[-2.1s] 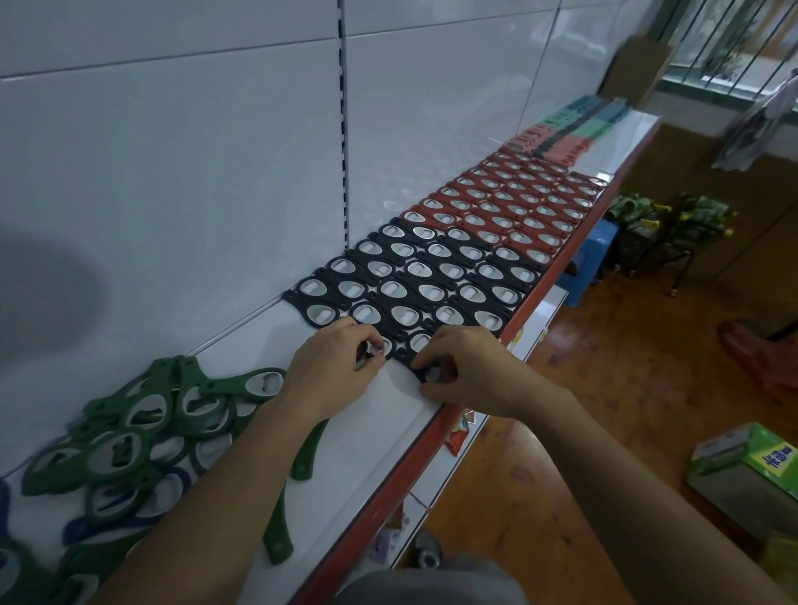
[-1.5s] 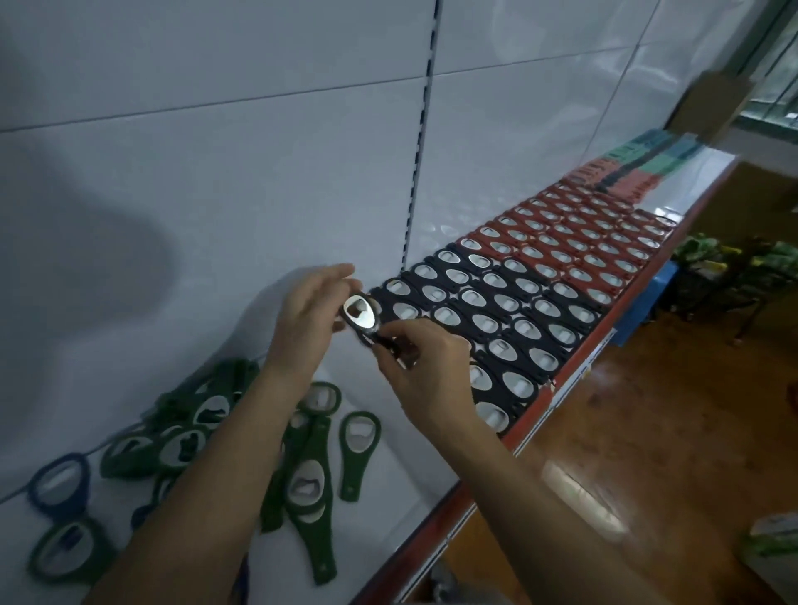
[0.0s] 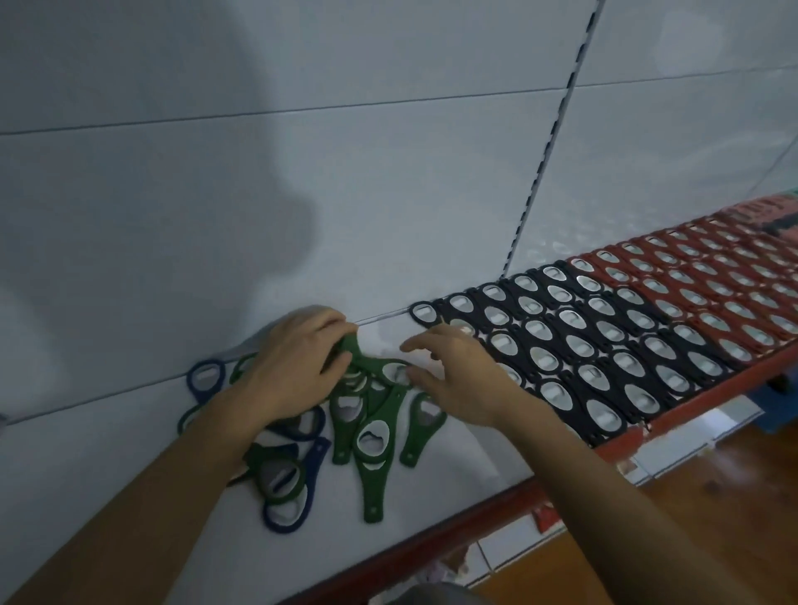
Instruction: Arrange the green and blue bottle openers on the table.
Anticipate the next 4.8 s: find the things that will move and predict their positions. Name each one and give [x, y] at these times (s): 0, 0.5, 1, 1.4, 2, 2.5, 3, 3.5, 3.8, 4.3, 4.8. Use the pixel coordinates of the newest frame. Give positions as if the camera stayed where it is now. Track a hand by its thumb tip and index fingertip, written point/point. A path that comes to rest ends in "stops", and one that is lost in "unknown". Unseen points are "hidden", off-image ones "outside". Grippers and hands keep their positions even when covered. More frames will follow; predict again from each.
pile of green bottle openers: [330, 405] [294, 416] [297, 427] [200, 437] [129, 466] [125, 480] [176, 456] [176, 469] [162, 471] [162, 471] [200, 453]
bunch of green bottle openers: hidden hidden hidden hidden hidden hidden [64, 375] [43, 375] [22, 390] outside outside
blue bottle opener: [294, 493] [297, 491] [299, 492] [247, 526] [160, 553] stops
blue bottle opener: [207, 382] [207, 382] [192, 381] [169, 382] hidden hidden hidden hidden [118, 411] stops
blue bottle opener: hidden [300, 431] [299, 435] [235, 450] [164, 478] hidden hidden hidden hidden hidden hidden
left hand: [352, 351]/[357, 327] [277, 425]/[259, 379] [283, 421]/[264, 361] [212, 477]/[201, 378] [155, 454]/[154, 393] [108, 397]/[127, 383] [98, 350]/[122, 350] [79, 353]/[84, 359] [72, 373]/[64, 367] [47, 357]/[54, 354] [11, 457]/outside
right hand: [407, 365]/[404, 341] [337, 403]/[341, 368] [353, 385]/[338, 337] [249, 418]/[263, 362] [203, 402]/[219, 380] [200, 417]/[148, 395] [189, 342]/[179, 348] [165, 425]/[164, 378] [198, 360]/[174, 341] [137, 360]/[144, 377] [74, 529]/[127, 442]

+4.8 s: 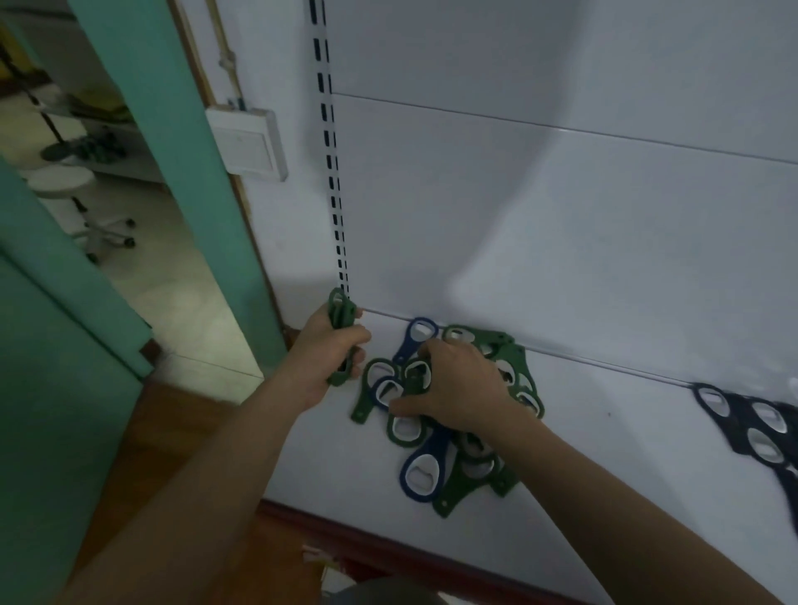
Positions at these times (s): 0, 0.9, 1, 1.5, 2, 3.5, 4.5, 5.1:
pile of green bottle openers: [468, 405] [474, 365] stops
bunch of green bottle openers: [340, 334] [360, 352] [363, 339] [448, 329] [504, 325] [709, 418] [737, 446] [740, 505]
green bottle opener: hidden hidden hidden hidden [540, 401] [748, 499] hidden outside
green bottle opener: hidden hidden hidden hidden hidden hidden [784, 491] outside
left hand: [367, 334]/[363, 319] [393, 351]/[380, 339] [392, 329]/[385, 328] [479, 324]/[482, 323] [544, 328]/[541, 314] [742, 409]/[748, 409] outside [713, 508]/[781, 506]
right hand: [386, 407]/[420, 363] [440, 356]/[443, 341] [448, 346]/[457, 314] [486, 332]/[508, 324] [544, 389]/[548, 392] [760, 520]/[740, 511] outside outside

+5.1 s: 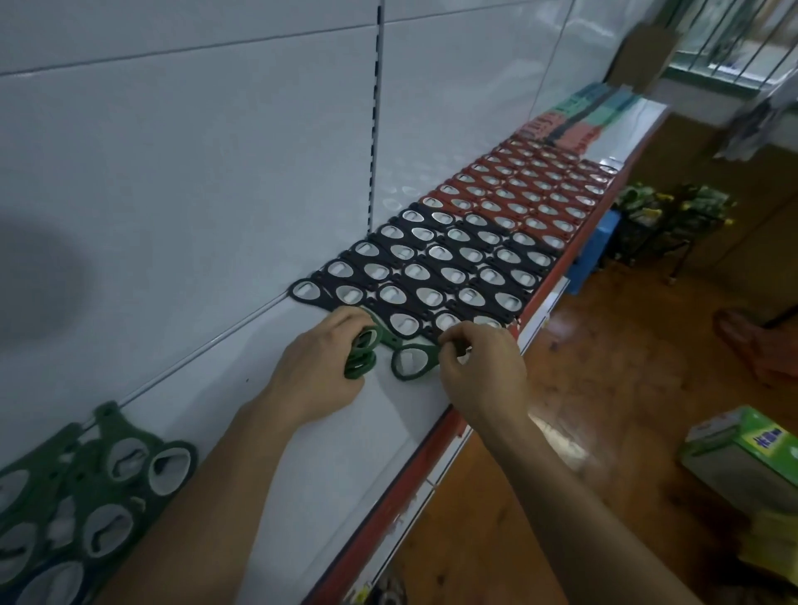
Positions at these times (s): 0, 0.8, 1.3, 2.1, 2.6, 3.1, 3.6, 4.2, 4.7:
bunch of green bottle openers: [362, 353] [366, 358] [363, 353] [273, 331] [233, 311] [238, 313] [237, 312] [277, 312] [293, 320]
green bottle opener: hidden hidden hidden [323, 285] [302, 316] [286, 314] stops
green bottle opener: hidden hidden hidden hidden hidden hidden [273, 300] [359, 307] [354, 343]
left hand: [354, 371]/[375, 331] [353, 376]/[381, 332] [352, 371]/[383, 330] [290, 323]/[297, 302] [250, 309]/[264, 295] [256, 307]/[266, 287] [276, 295]/[273, 279] [286, 311]/[281, 317] [288, 332]/[293, 315]
right hand: [453, 344]/[439, 342] [436, 363]/[424, 359] [433, 361]/[424, 351] [341, 309]/[343, 273] [313, 304]/[305, 283] [308, 333]/[305, 339] [295, 291]/[294, 299] [358, 280]/[353, 274] [361, 331]/[363, 327]

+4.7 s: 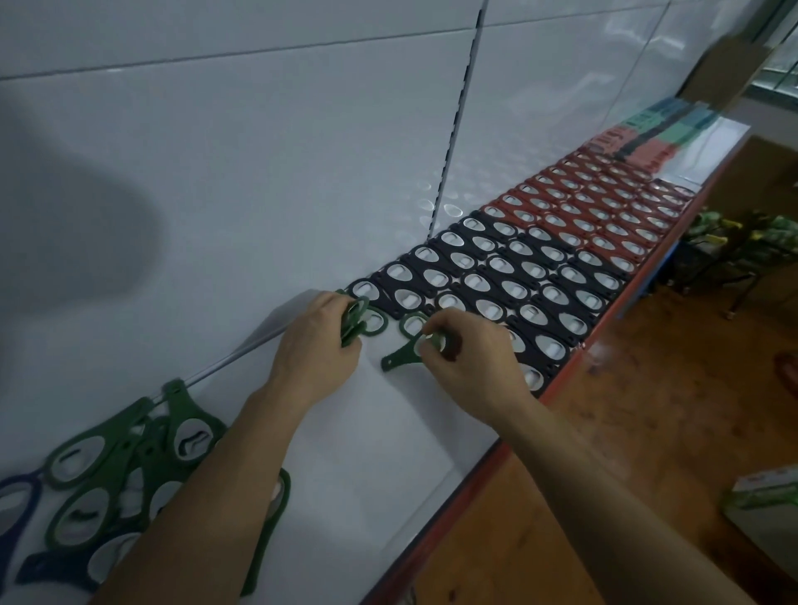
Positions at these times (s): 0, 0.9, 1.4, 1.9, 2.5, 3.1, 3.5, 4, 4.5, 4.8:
bunch of green bottle openers: [354, 319] [365, 332] [371, 323] [383, 338] [420, 354] [420, 355] [405, 333] [336, 329] [286, 293] [257, 319]
green bottle opener: [415, 351] [406, 346] hidden hidden [426, 367] stops
green bottle opener: hidden hidden [405, 342] [420, 348] [469, 393] [474, 394] [479, 393] [483, 397] [488, 401] [491, 403]
green bottle opener: hidden hidden hidden hidden hidden hidden hidden [390, 339] [365, 335] [319, 357]
left hand: [348, 331]/[354, 314] [356, 344]/[365, 324] [393, 316]/[397, 293] [404, 307]/[411, 326] [423, 359]/[411, 354] [422, 359]/[410, 355] [420, 344]/[413, 343] [350, 315]/[366, 302] [317, 268]/[340, 272] [275, 304]/[302, 293]
right hand: [424, 339]/[426, 335] [417, 369]/[401, 361] [411, 330]/[413, 325] [427, 338]/[427, 329] [485, 388]/[478, 379] [484, 403]/[479, 391] [487, 392]/[487, 383] [396, 366]/[408, 345] [383, 315]/[380, 312] [331, 321]/[331, 313]

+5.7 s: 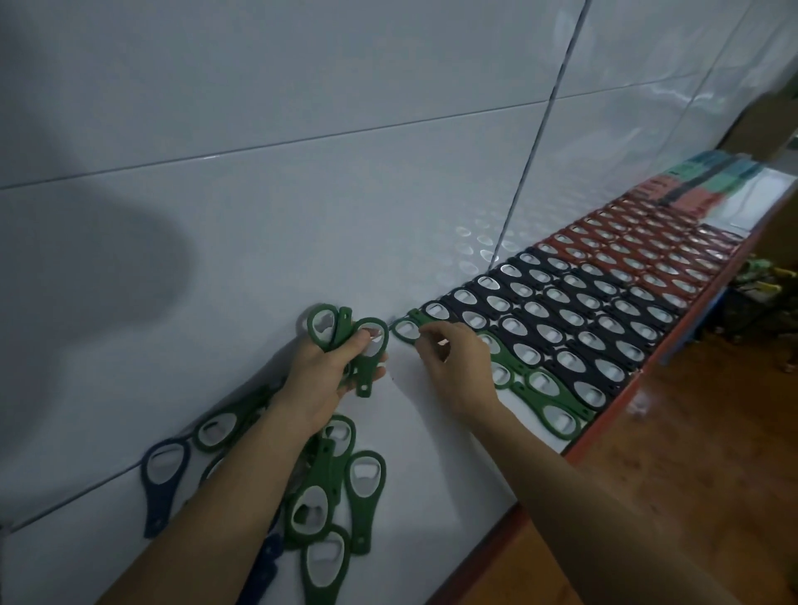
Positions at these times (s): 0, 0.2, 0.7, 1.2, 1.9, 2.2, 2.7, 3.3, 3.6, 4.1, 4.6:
bunch of green bottle openers: [347, 341] [358, 326] [427, 345] [424, 350] [436, 345] [456, 363] hidden hidden hidden hidden hidden
green bottle opener: hidden [408, 343] [462, 370] [461, 369] [469, 375] stops
green bottle opener: hidden hidden hidden hidden [469, 368] [538, 400] [519, 389] [510, 410] [529, 419] stops
green bottle opener: hidden hidden hidden hidden hidden hidden [459, 375] [462, 372] [470, 382] [468, 391] [476, 377]
left hand: [368, 335]/[372, 332] [400, 336]/[396, 332] [422, 351]/[429, 336] [425, 352]/[429, 334] [446, 327]/[471, 344] [468, 353]/[477, 360] [495, 387]/[494, 389] [479, 377]/[496, 384] [480, 376]/[482, 377] [476, 387]/[483, 386] [477, 390]/[495, 381]
right hand: [421, 339]/[421, 336] [405, 366]/[428, 351] [472, 386]/[463, 379] [479, 379]/[467, 380] [465, 372]/[485, 351] [539, 386]/[527, 375] [521, 393]/[520, 386] [515, 428]/[512, 401] [530, 433]/[525, 418] [537, 426]/[527, 416] [481, 379]/[484, 368]

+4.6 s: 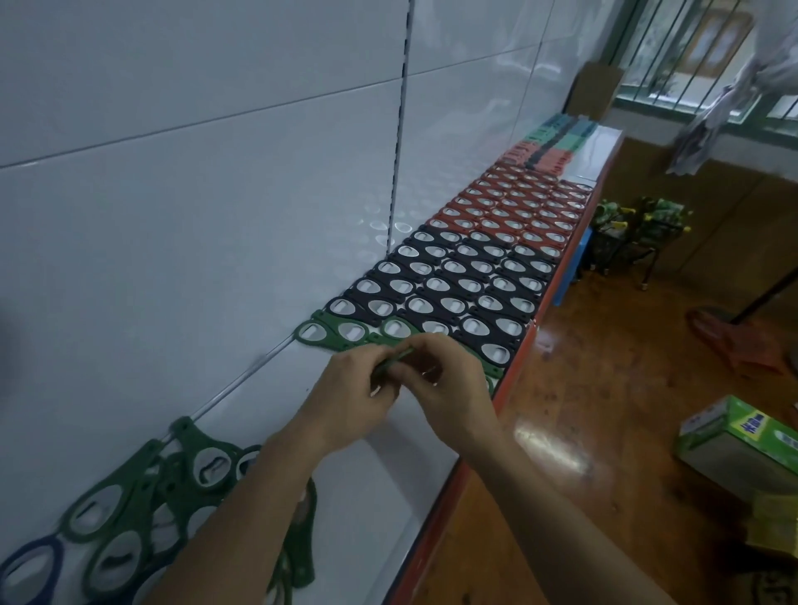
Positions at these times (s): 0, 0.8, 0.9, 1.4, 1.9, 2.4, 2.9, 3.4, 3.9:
pile of green bottle openers: [162, 505] [162, 505] [162, 505] [162, 505] [162, 505] outside [185, 553] [113, 540] [219, 496]
green bottle opener: [386, 367] [386, 367] [386, 367] [366, 358] [372, 359] stops
green bottle opener: [388, 367] [313, 374] [314, 372] [317, 358] stops
handful of green bottle openers: hidden hidden hidden hidden hidden hidden outside [216, 508] [123, 544]
left hand: [392, 379]/[407, 366] [294, 394]/[308, 365] [304, 397]/[314, 366] [327, 391]/[322, 350] [274, 424]/[266, 377] outside/[108, 581] outside/[229, 585] [158, 491]/[209, 456] [68, 504]/[110, 476]
right hand: [393, 367]/[393, 356] [342, 368]/[339, 368] [369, 364]/[361, 353] [373, 372]/[371, 352] [349, 374]/[348, 338] [265, 599]/[185, 530] [248, 514]/[227, 492] [214, 522]/[225, 496] [268, 457]/[182, 472]

